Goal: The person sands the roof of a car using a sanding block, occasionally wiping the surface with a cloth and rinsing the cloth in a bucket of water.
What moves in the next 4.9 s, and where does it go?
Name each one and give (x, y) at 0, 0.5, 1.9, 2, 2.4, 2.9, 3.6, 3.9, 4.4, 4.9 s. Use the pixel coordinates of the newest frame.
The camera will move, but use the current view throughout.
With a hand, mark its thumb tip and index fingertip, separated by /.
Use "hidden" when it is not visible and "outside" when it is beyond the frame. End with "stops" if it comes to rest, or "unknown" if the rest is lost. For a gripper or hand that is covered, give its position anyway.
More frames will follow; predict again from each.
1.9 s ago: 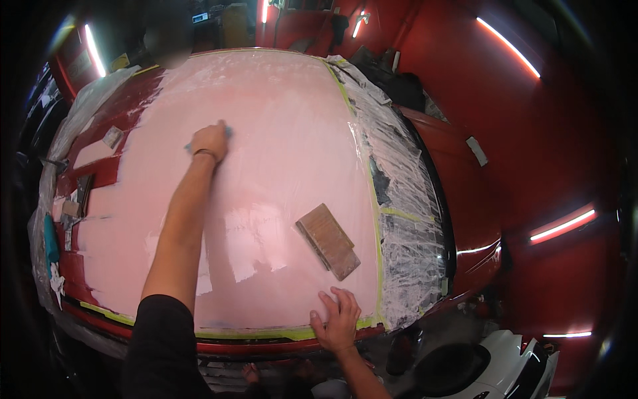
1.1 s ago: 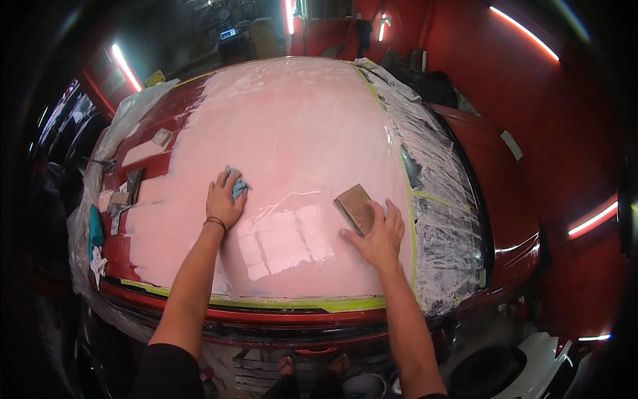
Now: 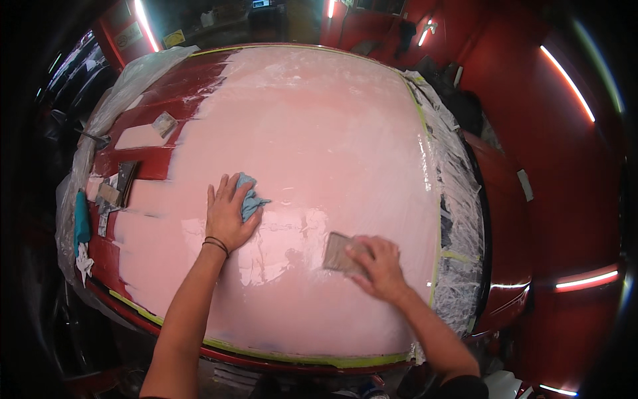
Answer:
light blue cloth: (248, 198) (248, 196) (259, 188) (261, 188) (259, 188) (251, 184) (254, 186) (246, 187) (257, 190) (263, 192)
brown sanding block with sandpaper: (349, 255) (388, 218) (344, 295) (385, 271) (356, 295) (366, 302) (419, 287) (379, 295) (424, 216) (439, 169)
left hand: (257, 211)/(249, 184) (255, 208)/(248, 181) (263, 199)/(256, 175) (265, 199)/(257, 174) (264, 198)/(256, 172) (257, 192)/(251, 168) (261, 192)/(256, 168) (253, 195)/(246, 170) (263, 201)/(257, 176) (269, 205)/(264, 178)
right hand: (357, 268)/(354, 243) (386, 237)/(393, 212) (338, 311)/(345, 286) (373, 287)/(385, 266) (343, 310)/(360, 289) (352, 319)/(376, 305) (410, 298)/(430, 286) (374, 310)/(395, 292) (417, 228)/(433, 213) (435, 171)/(446, 163)

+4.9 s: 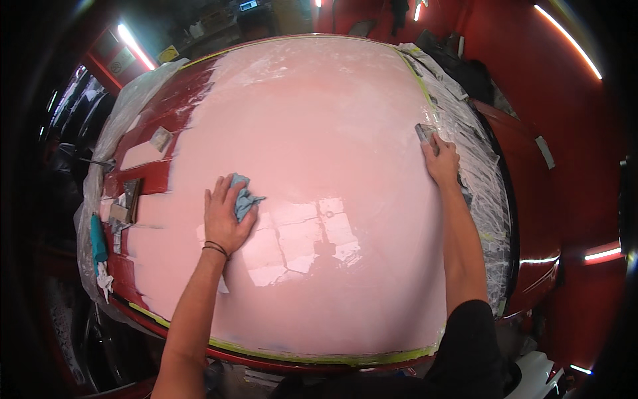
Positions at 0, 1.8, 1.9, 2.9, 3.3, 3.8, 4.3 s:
brown sanding block with sandpaper: (429, 141) (418, 148) (414, 157) (408, 242) (427, 149) (407, 214) (426, 211)
left hand: (252, 210)/(242, 184) (251, 212)/(240, 186) (248, 213)/(237, 187) (249, 207)/(238, 182) (246, 215)/(234, 189) stops
right hand: (424, 144)/(434, 133) (410, 156)/(416, 137) (405, 166)/(412, 146) (396, 248)/(413, 238) (415, 149)/(428, 129) (402, 214)/(415, 193) (418, 213)/(432, 196)

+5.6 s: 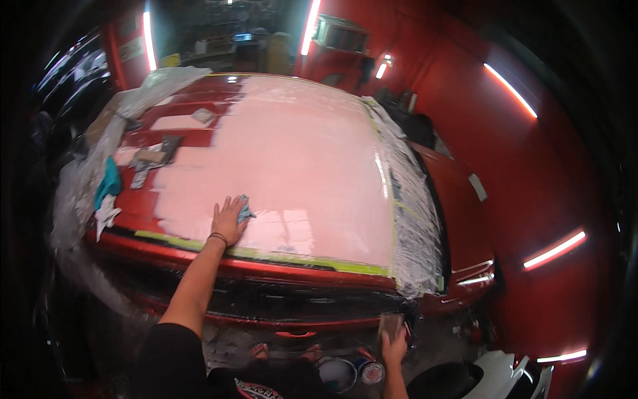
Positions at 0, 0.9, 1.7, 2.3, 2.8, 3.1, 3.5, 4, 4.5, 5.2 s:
light blue cloth: (244, 209) (202, 241) (190, 364) (340, 363) (343, 388) (329, 376) (331, 378) (334, 380) (332, 379) outside
brown sanding block with sandpaper: (390, 333) (344, 322) (312, 215) stops
left hand: (245, 220)/(243, 200) (202, 241)/(202, 223) (180, 350)/(193, 346) (321, 283)/(321, 267) (313, 246)/(316, 230) (304, 243)/(305, 227) (305, 242)/(305, 222) (327, 324)/(336, 314) (336, 372)/(334, 377) outside
right hand: (383, 335)/(400, 327) (341, 316)/(353, 306) (284, 280)/(284, 275) (348, 362)/(345, 358) (335, 388)/(331, 386) (329, 380)/(333, 380) (319, 377)/(323, 376) (329, 384)/(334, 383) (342, 393)/(344, 390) outside

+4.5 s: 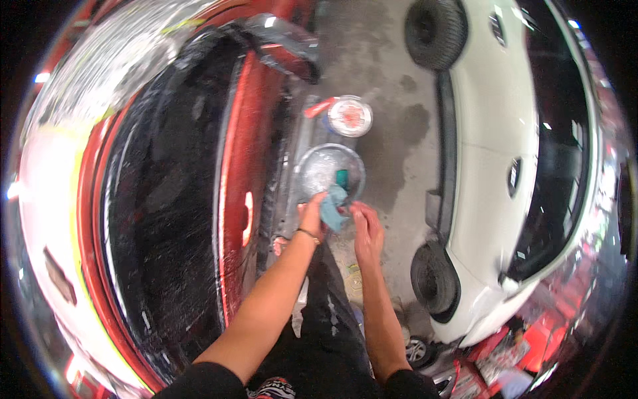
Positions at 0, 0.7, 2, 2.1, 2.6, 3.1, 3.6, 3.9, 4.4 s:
light blue cloth: (333, 207) (411, 286) (85, 300) (88, 314) (87, 320) (87, 326) stops
brown sanding block with sandpaper: (60, 276) (60, 276) (60, 276) (60, 276) (54, 263) (56, 287) outside outside outside
left hand: (327, 191)/(337, 194) (420, 260)/(413, 254) (90, 293)/(81, 298) (101, 301)/(90, 305) unknown
right hand: (359, 214)/(359, 205) (406, 233)/(395, 220) (85, 196)/(88, 186) (83, 228)/(84, 213) (75, 254)/(61, 230) (61, 259)/(62, 242) (190, 378)/(186, 366) (222, 394)/(221, 383) outside

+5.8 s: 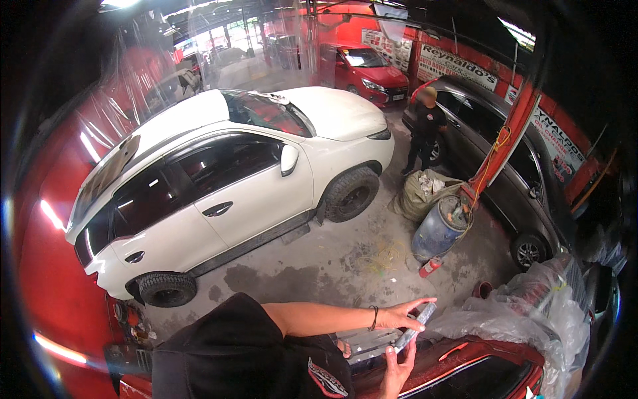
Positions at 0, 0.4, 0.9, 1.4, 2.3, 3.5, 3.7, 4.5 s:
brown sanding block with sandpaper: (415, 327) (423, 346) outside (415, 361) (432, 363) (418, 302) (408, 291) outside
left hand: (422, 331)/(437, 304) (427, 351)/(443, 324) outside/(449, 393) (414, 349)/(429, 343) (425, 352)/(417, 377) (418, 293)/(423, 280) (409, 272)/(415, 258) outside/(469, 389)
right hand: (388, 350)/(412, 335) (408, 358)/(418, 354) outside (388, 383)/(408, 379) (407, 386)/(424, 375) (392, 333)/(408, 323) (383, 328)/(402, 313) outside

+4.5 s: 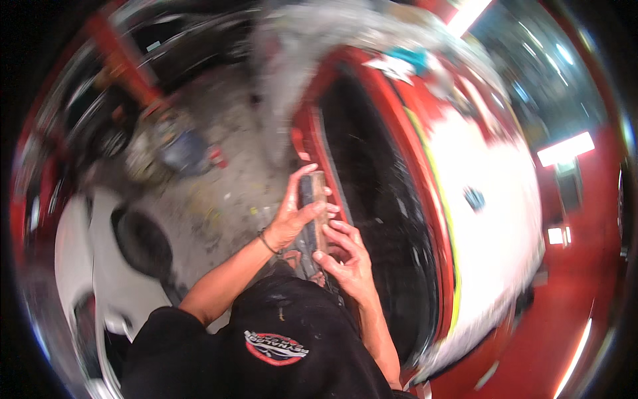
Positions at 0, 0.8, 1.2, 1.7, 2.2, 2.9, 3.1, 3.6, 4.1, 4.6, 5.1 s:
light blue cloth: (475, 199) (475, 199) (475, 199) (474, 204) (496, 206) (503, 198) stops
brown sanding block with sandpaper: (315, 217) (419, 316) (460, 298) (472, 291) (472, 296) (505, 268) (514, 265) (517, 259) (502, 267) (494, 281) (512, 267)
left hand: (319, 207)/(312, 170) (436, 316)/(447, 292) (457, 246)/(464, 223) (465, 215)/(478, 201) (486, 206)/(496, 200) (497, 205)/(504, 195) stops
right hand: (315, 259)/(323, 231) (423, 318)/(413, 298) (462, 291)/(464, 289) (469, 290)/(481, 294) (470, 291)/(477, 298) (504, 266)/(512, 271) (512, 261)/(519, 267) (516, 255)/(523, 260) (500, 267)/(509, 269) (491, 280)/(500, 284) (511, 264)/(518, 268)

